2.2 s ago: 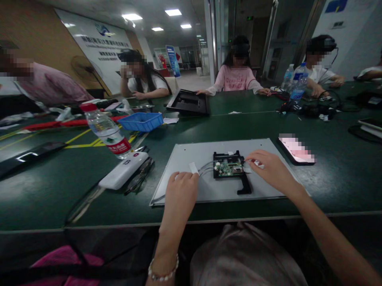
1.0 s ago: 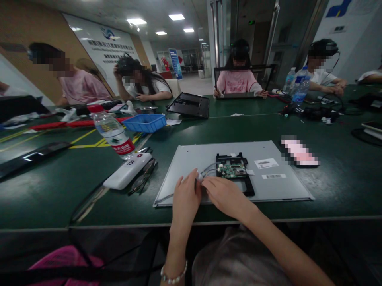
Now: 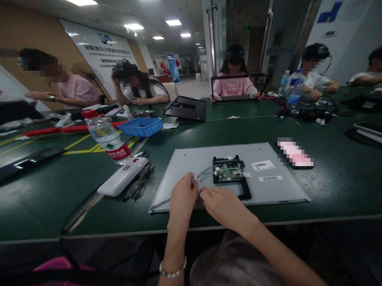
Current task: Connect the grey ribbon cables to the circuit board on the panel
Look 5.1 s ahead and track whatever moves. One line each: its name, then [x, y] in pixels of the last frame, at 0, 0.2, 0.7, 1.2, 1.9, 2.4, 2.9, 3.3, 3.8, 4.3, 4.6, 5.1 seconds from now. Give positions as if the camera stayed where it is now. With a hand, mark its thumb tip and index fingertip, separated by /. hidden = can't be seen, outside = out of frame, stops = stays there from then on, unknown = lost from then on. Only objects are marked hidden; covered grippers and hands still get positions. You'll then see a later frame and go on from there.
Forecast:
long white tape strip: [196, 183] [199, 184] [196, 178] [192, 168] stops
small white tape piece: [247, 175] [247, 175] [246, 173] [262, 166] [258, 166] [255, 166] [255, 166] [255, 166] [255, 166] [255, 166] [258, 164] [259, 164]
small white tape piece: [230, 157] [230, 157] [230, 157] [230, 157] [231, 156] [247, 153] [248, 155] [247, 155] [220, 155] [222, 157] stops
left hand: [195, 182]/[196, 179] [195, 180]/[196, 178] [199, 190]/[200, 185] [191, 176]/[193, 176] [230, 184]/[229, 170] [230, 186]/[229, 172] [207, 131]/[207, 123] [221, 183]/[225, 153] [220, 183]/[222, 151] [221, 183]/[221, 150] [222, 180]/[223, 147] [236, 179]/[240, 160]
right hand: [206, 201]/[202, 202] [218, 200]/[212, 197] [249, 178]/[246, 176] [271, 169]/[264, 169] [231, 160]/[228, 158] [250, 155]/[245, 156] [250, 158]/[245, 155] [247, 155]/[244, 156] [223, 158]/[220, 160] [247, 155]/[242, 154] [263, 165]/[258, 161] [260, 165]/[258, 166]

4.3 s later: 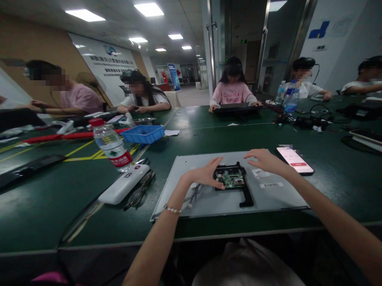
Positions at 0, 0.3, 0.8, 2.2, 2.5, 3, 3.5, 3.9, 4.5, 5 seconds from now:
long white tape strip: [197, 176] [197, 176] [197, 176] [197, 176] [197, 176] [195, 177] [200, 183] [203, 187] stops
small white tape piece: [257, 172] [260, 171] [260, 171] [251, 178] [249, 181] stops
left hand: [224, 189]/[223, 156] [225, 187]/[225, 154] [239, 185]/[242, 166] [250, 190]/[248, 174] [214, 181]/[210, 166] [195, 187]/[199, 183] [205, 197]/[210, 192] [199, 188]/[201, 178] [199, 190]/[202, 178] [202, 190]/[201, 175]
right hand: [248, 162]/[243, 160] [265, 171]/[259, 167] [262, 172]/[260, 173] [253, 176]/[248, 176] [256, 172]/[252, 172] [257, 174]/[253, 174] [257, 172]/[252, 173] [220, 195]/[211, 190] [208, 197]/[206, 198] [197, 237]/[200, 206]

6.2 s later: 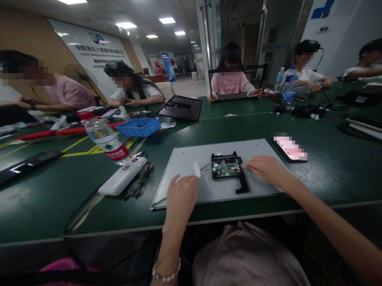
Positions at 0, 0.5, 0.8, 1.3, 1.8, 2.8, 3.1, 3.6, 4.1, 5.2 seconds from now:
small white tape piece: [245, 166] [254, 160] stops
small white tape piece: [219, 154] [219, 154] [222, 153] [232, 147] [247, 151] [245, 152] [246, 152] [246, 149] [219, 152] [218, 153]
left hand: [194, 181]/[198, 183] [190, 172]/[192, 176] [190, 171]/[192, 172] [190, 172]/[193, 172] [229, 181]/[228, 166] [218, 174]/[220, 149] [219, 174]/[220, 151] [219, 176]/[219, 150] stops
right hand: [251, 167]/[248, 169] [256, 160]/[252, 157] [225, 157]/[222, 153] [234, 148]/[233, 150] [256, 148]/[253, 148] [248, 154]/[247, 156] [246, 153]/[246, 153] [247, 149]/[246, 151] [220, 155]/[218, 156] [244, 152]/[240, 150]

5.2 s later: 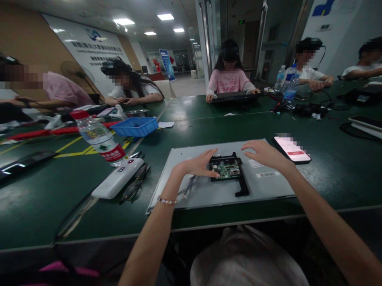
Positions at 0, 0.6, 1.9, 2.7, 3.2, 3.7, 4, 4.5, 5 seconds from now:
long white tape strip: [190, 167] [190, 167] [190, 167] [190, 166] [195, 176] [194, 176] [194, 179] stops
small white tape piece: [253, 164] [256, 161] [244, 171] stops
left hand: [219, 177]/[219, 149] [241, 181]/[239, 159] [243, 180]/[246, 172] [190, 176]/[194, 174] [199, 188]/[202, 184] [190, 180]/[191, 165] [193, 183]/[193, 169] [194, 185]/[193, 170] [194, 179]/[190, 167]
right hand: [245, 154]/[241, 151] [262, 164]/[259, 166] [250, 179]/[242, 175] [254, 179]/[247, 172] [249, 179]/[240, 172] [200, 192]/[196, 191] [203, 190]/[202, 192] [201, 199]/[197, 196] [202, 202]/[196, 199]

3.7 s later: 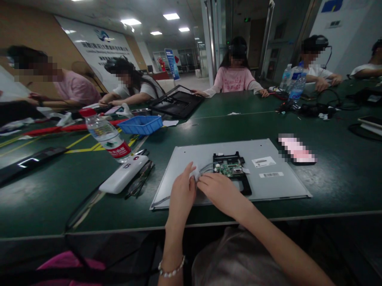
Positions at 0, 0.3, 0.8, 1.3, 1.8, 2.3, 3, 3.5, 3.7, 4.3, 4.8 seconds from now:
long white tape strip: [196, 173] [197, 176] [197, 177] [197, 177] [197, 178] [197, 178] [191, 165] [190, 165] [190, 166] [189, 166] [192, 165]
small white tape piece: [246, 170] [246, 170] [246, 170] [246, 170] [246, 170] [246, 169] [245, 168] [259, 162] stops
small white tape piece: [220, 153] [220, 153] [220, 153] [220, 153] [220, 153] [220, 153] [220, 153] [220, 153] [220, 153] [222, 151] [245, 149]
left hand: [192, 177]/[194, 162] [195, 180]/[196, 166] [196, 182]/[195, 168] [196, 177]/[193, 165] [195, 179]/[197, 169] [203, 190]/[203, 180] [190, 172]/[194, 171] [189, 172]/[192, 170] [190, 173]/[191, 167] [191, 175]/[193, 169] [200, 147]/[202, 138]
right hand: [203, 189]/[198, 188] [206, 187]/[204, 190] [204, 196]/[199, 193] [204, 199]/[199, 196] [204, 197]/[199, 195] [241, 177]/[234, 168] [254, 172]/[247, 172] [264, 167]/[259, 161] [255, 159]/[250, 154] [224, 151]/[221, 153] [250, 149]/[244, 148]

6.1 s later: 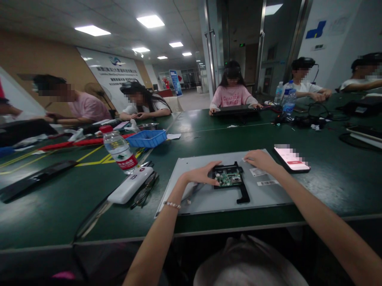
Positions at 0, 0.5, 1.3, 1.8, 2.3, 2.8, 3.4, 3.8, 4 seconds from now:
small white tape piece: [244, 160] [244, 159] [245, 158] [228, 158] [219, 163] [220, 164] stops
right hand: [246, 160]/[244, 160] [246, 160]/[244, 160] [246, 158]/[244, 159] [229, 157]/[227, 158] [222, 164]/[221, 165] [223, 166]/[219, 166] [244, 159]/[240, 158] [262, 170]/[257, 167] [260, 173]/[257, 170]

